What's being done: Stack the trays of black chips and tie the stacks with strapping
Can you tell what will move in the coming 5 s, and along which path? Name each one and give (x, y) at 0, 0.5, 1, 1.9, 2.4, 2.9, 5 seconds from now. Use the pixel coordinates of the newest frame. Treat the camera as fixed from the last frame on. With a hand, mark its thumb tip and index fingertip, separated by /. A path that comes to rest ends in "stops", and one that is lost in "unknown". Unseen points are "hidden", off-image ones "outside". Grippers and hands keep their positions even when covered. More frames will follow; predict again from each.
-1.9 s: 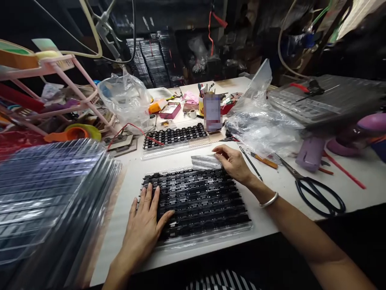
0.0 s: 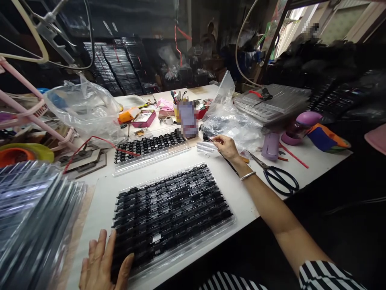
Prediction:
white paper slip: (207, 148) (207, 148) (207, 147) (203, 146) (204, 150) (199, 152) (191, 149)
right hand: (213, 142)/(212, 141) (213, 142)/(211, 141) (213, 143)/(211, 141) (214, 143)/(208, 142) (215, 144)/(208, 148) (206, 149)/(202, 150) unknown

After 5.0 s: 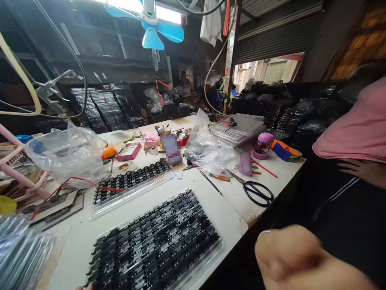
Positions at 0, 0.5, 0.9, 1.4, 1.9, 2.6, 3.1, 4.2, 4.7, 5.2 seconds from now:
clear tray of black chips: (158, 238) (158, 238) (161, 242) (165, 245) (155, 251) (155, 245) (151, 254) (160, 236) stops

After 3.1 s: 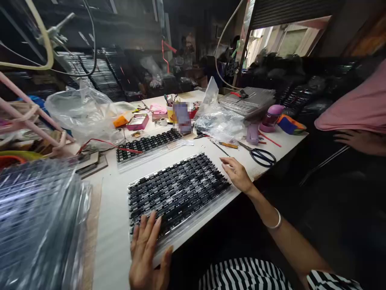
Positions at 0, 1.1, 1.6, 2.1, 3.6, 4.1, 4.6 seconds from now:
clear tray of black chips: (177, 191) (183, 180) stops
right hand: (222, 164)/(218, 159) (219, 162)/(215, 160) (303, 91)/(307, 88) (231, 136)/(230, 123) (204, 151)/(193, 150) unknown

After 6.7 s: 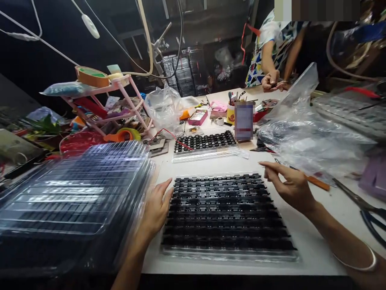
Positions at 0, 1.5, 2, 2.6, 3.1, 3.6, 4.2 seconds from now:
clear tray of black chips: (226, 211) (226, 211) (226, 211) (226, 211) (226, 211) (220, 217) (230, 242)
left hand: (173, 188)/(173, 179) (169, 194)/(167, 186) (167, 208)/(165, 198) (173, 185)/(170, 180) (166, 205)/(164, 195) (161, 240)/(159, 223) (143, 272)/(151, 252)
right hand: (265, 172)/(257, 166) (256, 163)/(249, 164) (255, 170)/(251, 165) (260, 171)/(254, 167) (245, 195)/(243, 173) (291, 230)/(283, 213) (326, 275)/(310, 242)

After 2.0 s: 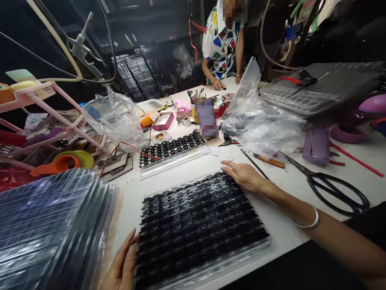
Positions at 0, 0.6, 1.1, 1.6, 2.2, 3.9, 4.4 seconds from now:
clear tray of black chips: (198, 222) (198, 222) (198, 222) (193, 236) (208, 259) (189, 245) (191, 242)
left hand: (132, 246)/(131, 230) (136, 213)/(135, 205) (129, 244)/(130, 228) outside/(125, 269) outside unknown
right hand: (223, 168)/(220, 163) (228, 167)/(223, 164) (217, 198)/(211, 175) (260, 222)/(252, 205) (293, 256)/(278, 222) (239, 204)/(233, 198) (244, 202)/(234, 195)

